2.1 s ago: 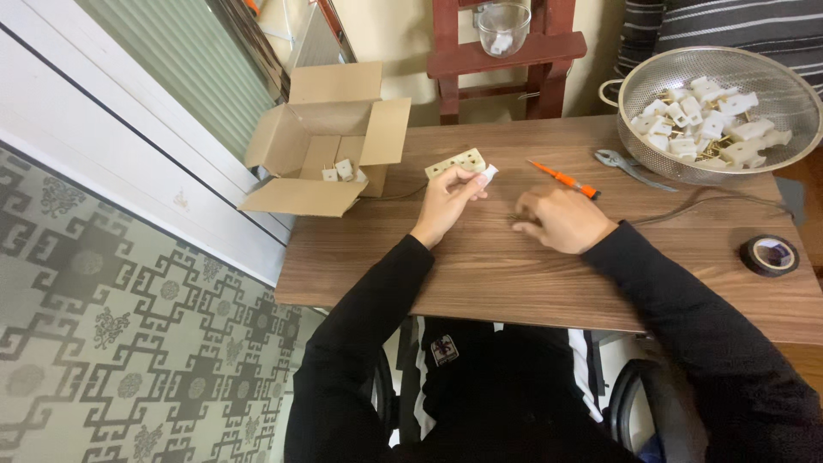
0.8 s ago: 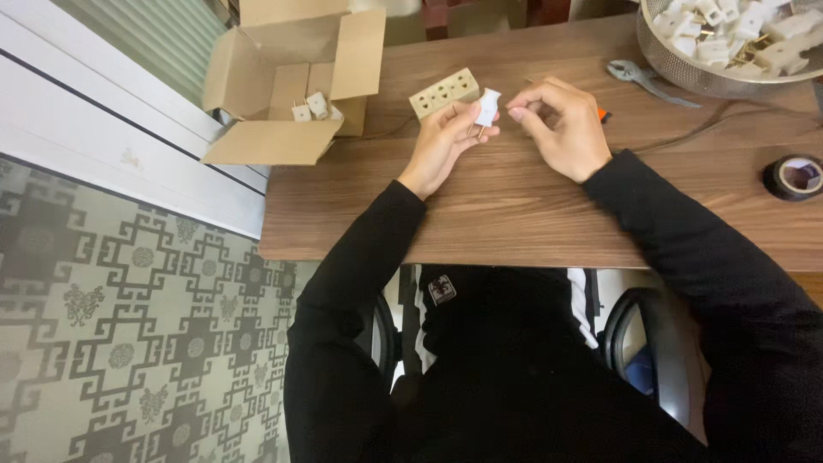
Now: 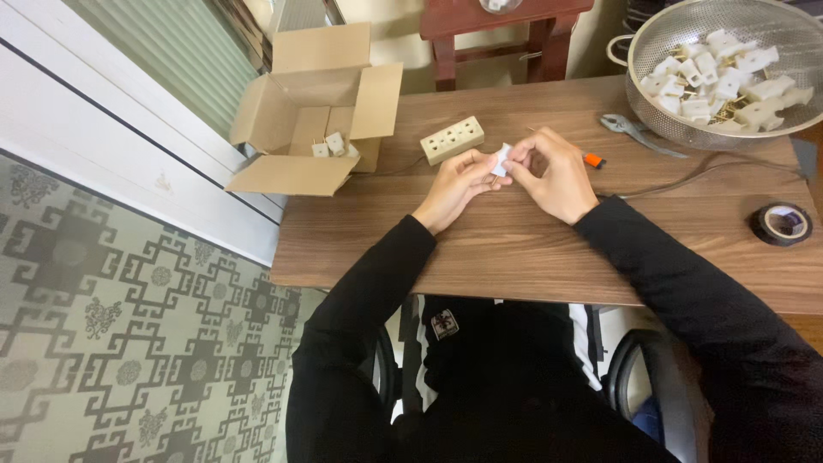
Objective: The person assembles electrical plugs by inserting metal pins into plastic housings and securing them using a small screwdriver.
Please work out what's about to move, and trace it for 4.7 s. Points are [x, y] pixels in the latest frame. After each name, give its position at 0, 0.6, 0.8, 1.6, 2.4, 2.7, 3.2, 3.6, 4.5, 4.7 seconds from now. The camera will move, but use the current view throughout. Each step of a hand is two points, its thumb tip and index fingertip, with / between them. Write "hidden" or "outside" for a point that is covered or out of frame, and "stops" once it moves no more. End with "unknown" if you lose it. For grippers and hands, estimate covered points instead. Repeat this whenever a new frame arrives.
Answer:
white two-pin plug: [502, 159] [474, 139] [469, 135] [472, 135] [479, 137] stops
orange screwdriver: [589, 158] [589, 158] [567, 150] [529, 140] [540, 139] [536, 158] [529, 180] [532, 201] [532, 173] [541, 165]
left hand: [497, 158]/[497, 165] [470, 141]/[470, 144] [462, 136]/[463, 141] [465, 137]/[475, 137] [477, 139]/[475, 143] stops
right hand: [507, 166]/[512, 157] [547, 146]/[562, 139] [564, 158]/[576, 145] [533, 141]/[534, 136] [527, 151]/[539, 150] [527, 165]/[529, 163] [520, 165]/[522, 157] [513, 170]/[530, 171] [522, 164]/[526, 153] [523, 160]/[528, 152]

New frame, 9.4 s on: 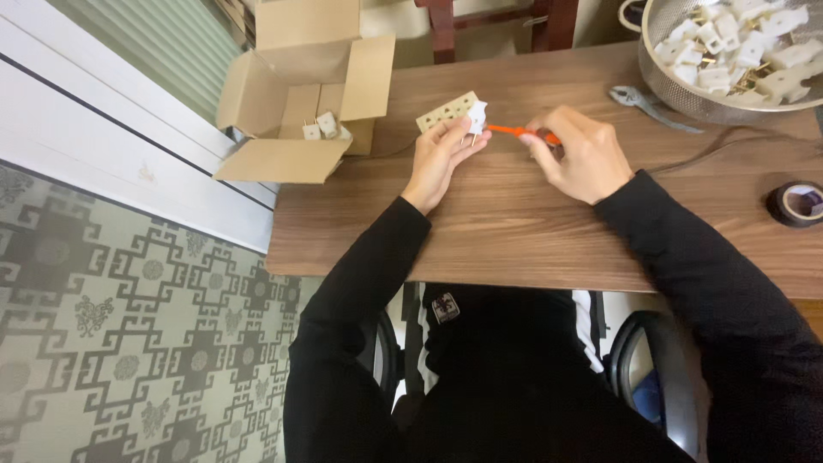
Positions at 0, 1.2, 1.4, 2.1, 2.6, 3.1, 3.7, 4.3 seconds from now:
right hand: [526, 137]/[530, 132] [519, 136]/[527, 131] [521, 135]/[526, 130] [525, 137]/[530, 133] [519, 148]/[531, 152] [526, 147]/[533, 141] [520, 136]/[532, 130] [523, 143]/[525, 128]

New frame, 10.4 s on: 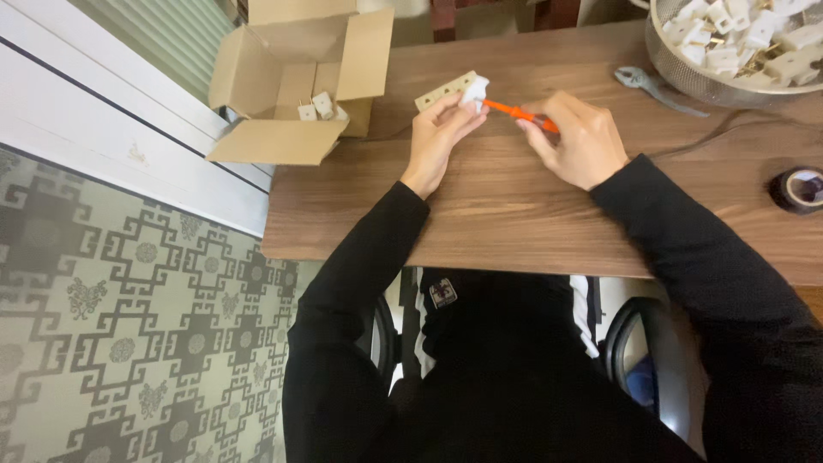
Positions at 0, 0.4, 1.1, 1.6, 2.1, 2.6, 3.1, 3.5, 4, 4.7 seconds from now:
left hand: [476, 102]/[472, 90] [483, 112]/[474, 99] [487, 116]/[477, 104] [485, 112]/[475, 99] [469, 100]/[473, 99] stops
right hand: [521, 124]/[525, 112] [520, 132]/[531, 128] [526, 131]/[530, 121] [525, 130]/[528, 118] [523, 127]/[535, 130] [523, 130]/[531, 125] [525, 130]/[530, 120] stops

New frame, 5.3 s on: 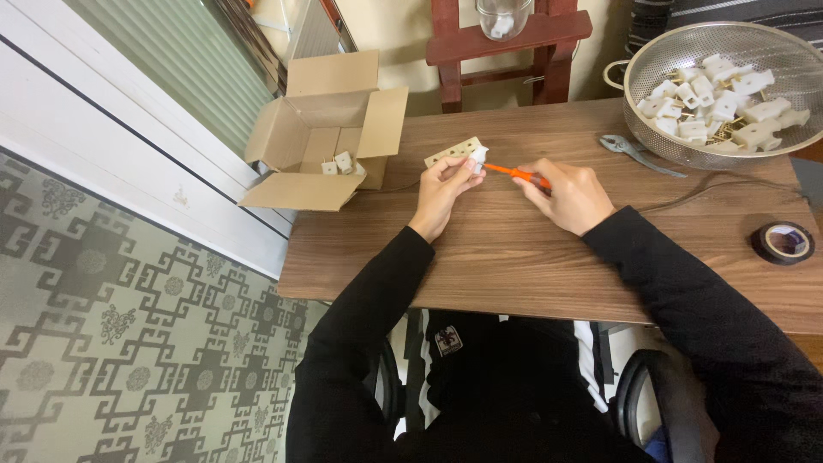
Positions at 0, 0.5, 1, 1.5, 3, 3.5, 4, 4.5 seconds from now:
white two-pin plug: [477, 158] [479, 161] [479, 162] [479, 160] [471, 150] [478, 159] [498, 176] [510, 176]
orange screwdriver: [517, 172] [517, 174] [517, 175] [518, 174] [525, 162] [542, 163] [523, 167] [523, 167]
left hand: [473, 161]/[472, 159] [474, 162]/[474, 161] [476, 163]/[477, 161] [475, 162]/[476, 161] [467, 153]/[466, 152] [485, 171]/[469, 140] [498, 187]/[497, 153] [490, 177]/[497, 170]
right hand: [522, 185]/[522, 173] [520, 184]/[521, 173] [522, 185]/[526, 177] [522, 186]/[523, 174] [527, 172]/[528, 160] [549, 170]/[555, 159] [513, 181]/[519, 153] [512, 185]/[518, 172]

